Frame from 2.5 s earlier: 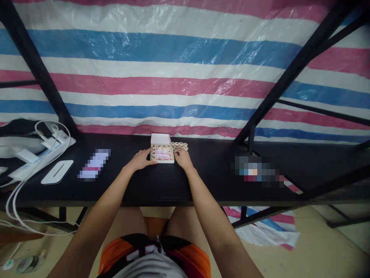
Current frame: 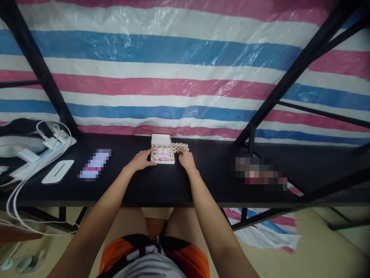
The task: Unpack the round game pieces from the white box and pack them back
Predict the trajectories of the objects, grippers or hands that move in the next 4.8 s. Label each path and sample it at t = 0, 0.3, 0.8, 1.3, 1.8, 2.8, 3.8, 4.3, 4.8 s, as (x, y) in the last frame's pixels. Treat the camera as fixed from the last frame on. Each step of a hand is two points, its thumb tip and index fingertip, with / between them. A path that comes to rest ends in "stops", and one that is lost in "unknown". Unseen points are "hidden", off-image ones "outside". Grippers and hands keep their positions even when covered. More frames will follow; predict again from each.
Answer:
round wooden game piece: hidden hidden hidden (160, 158) (185, 152) (187, 153) hidden hidden hidden
left hand: (156, 163)/(154, 148) (156, 163)/(154, 148) (156, 163)/(154, 150) (156, 163)/(154, 149) (156, 163)/(154, 149) (156, 163)/(154, 149) (161, 162)/(158, 153) (161, 159)/(158, 153) (161, 158)/(159, 151)
right hand: (182, 155)/(176, 152) (175, 152)/(171, 149) (156, 159)/(153, 158) (159, 157)/(157, 157) (184, 152)/(183, 152) (189, 155)/(186, 150) (175, 150)/(170, 149) (173, 152)/(169, 152) (172, 153)/(168, 153)

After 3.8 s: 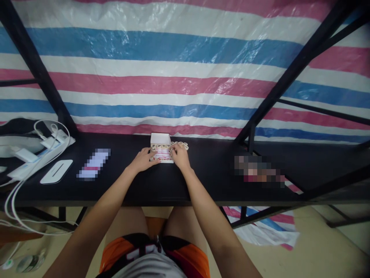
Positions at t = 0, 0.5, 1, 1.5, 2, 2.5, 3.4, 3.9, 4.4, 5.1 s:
round wooden game piece: hidden hidden hidden hidden hidden (162, 148) (184, 147) (190, 152) stops
left hand: (160, 161)/(157, 152) (160, 159)/(157, 152) (160, 157)/(158, 150) (159, 157)/(158, 153) (161, 158)/(159, 155) (166, 163)/(166, 151) (154, 155)/(156, 152) (153, 159)/(151, 159) stops
right hand: (174, 150)/(169, 149) (172, 151)/(168, 151) (171, 152)/(167, 152) (171, 152)/(167, 152) (171, 151)/(166, 151) (166, 151)/(163, 150) (181, 146)/(182, 145) (191, 150)/(192, 152) (186, 153)/(188, 151) (187, 152)/(188, 151)

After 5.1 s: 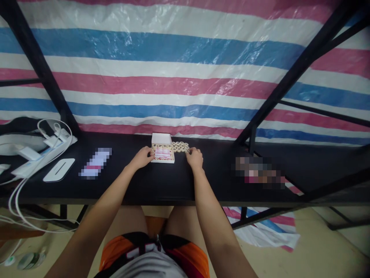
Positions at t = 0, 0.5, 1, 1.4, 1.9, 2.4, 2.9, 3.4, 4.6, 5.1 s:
left hand: (153, 156)/(151, 158) (155, 155)/(154, 151) (158, 155)/(158, 149) (157, 155)/(156, 150) stops
right hand: (187, 152)/(189, 151) (177, 149)/(175, 148) (163, 154)/(164, 147) (169, 153)/(166, 150) (184, 149)/(183, 146) (184, 154)/(185, 151) (187, 154)/(186, 151) (188, 154)/(188, 152) (177, 155)/(176, 153) (165, 153)/(161, 147)

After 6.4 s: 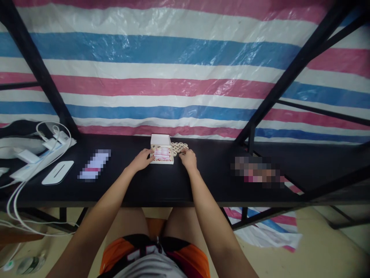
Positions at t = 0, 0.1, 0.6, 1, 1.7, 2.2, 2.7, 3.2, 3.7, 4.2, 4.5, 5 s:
round wooden game piece: hidden hidden hidden hidden hidden hidden hidden (172, 151) (184, 153) stops
left hand: (154, 157)/(155, 153) (154, 157)/(155, 152) (154, 157)/(155, 153) (154, 153)/(154, 149) (159, 156)/(159, 153) (159, 156)/(159, 153) (160, 155)/(161, 158) (154, 151)/(155, 152) (154, 154)/(155, 153) (154, 155)/(155, 154) (154, 156)/(155, 154) (154, 157)/(154, 160)
right hand: (181, 154)/(180, 152) (180, 154)/(180, 152) (180, 153)/(179, 150) (173, 152)/(169, 151) (166, 156)/(163, 155) (166, 156)/(163, 155) (164, 158)/(159, 155) (172, 151)/(172, 150) (183, 152)/(186, 153) (186, 153)/(184, 153) (185, 153)/(184, 152) (162, 155)/(159, 150)

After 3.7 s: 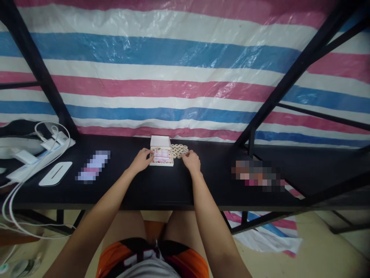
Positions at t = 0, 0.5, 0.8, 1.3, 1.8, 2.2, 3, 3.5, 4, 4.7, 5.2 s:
round wooden game piece: hidden hidden hidden hidden hidden (163, 153) (189, 155) stops
right hand: (183, 154)/(186, 156) (186, 155)/(184, 156) (185, 155)/(183, 154) (162, 157)/(158, 152) (159, 157)/(157, 152) (163, 154)/(163, 154) (191, 154)/(190, 154) (188, 153)/(189, 154) (170, 154)/(168, 154) (163, 159)/(168, 153) (169, 157)/(168, 154)

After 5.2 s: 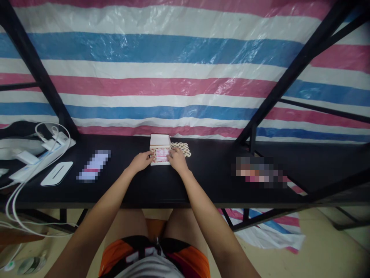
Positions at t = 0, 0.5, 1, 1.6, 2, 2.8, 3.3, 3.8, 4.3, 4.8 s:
folded white and pink paper game board: (162, 156) (162, 156) (162, 156) (162, 156) (162, 156) (158, 157) (160, 153) (163, 149) (157, 142) (158, 141)
left hand: (154, 157)/(154, 156) (153, 157)/(154, 155) (153, 157)/(154, 155) (154, 157)/(155, 155) (153, 157)/(155, 156) (153, 156)/(154, 154) (158, 155)/(158, 156) (158, 144)/(156, 145) (150, 141)/(149, 142) (149, 143)/(149, 142)
right hand: (169, 155)/(168, 152) (165, 155)/(167, 149) (163, 157)/(166, 149) (160, 158)/(164, 154) (156, 161)/(159, 156) (158, 159)/(156, 159) (165, 149)/(163, 149) (169, 147)/(167, 149) (161, 153)/(161, 154) (169, 153)/(167, 154)

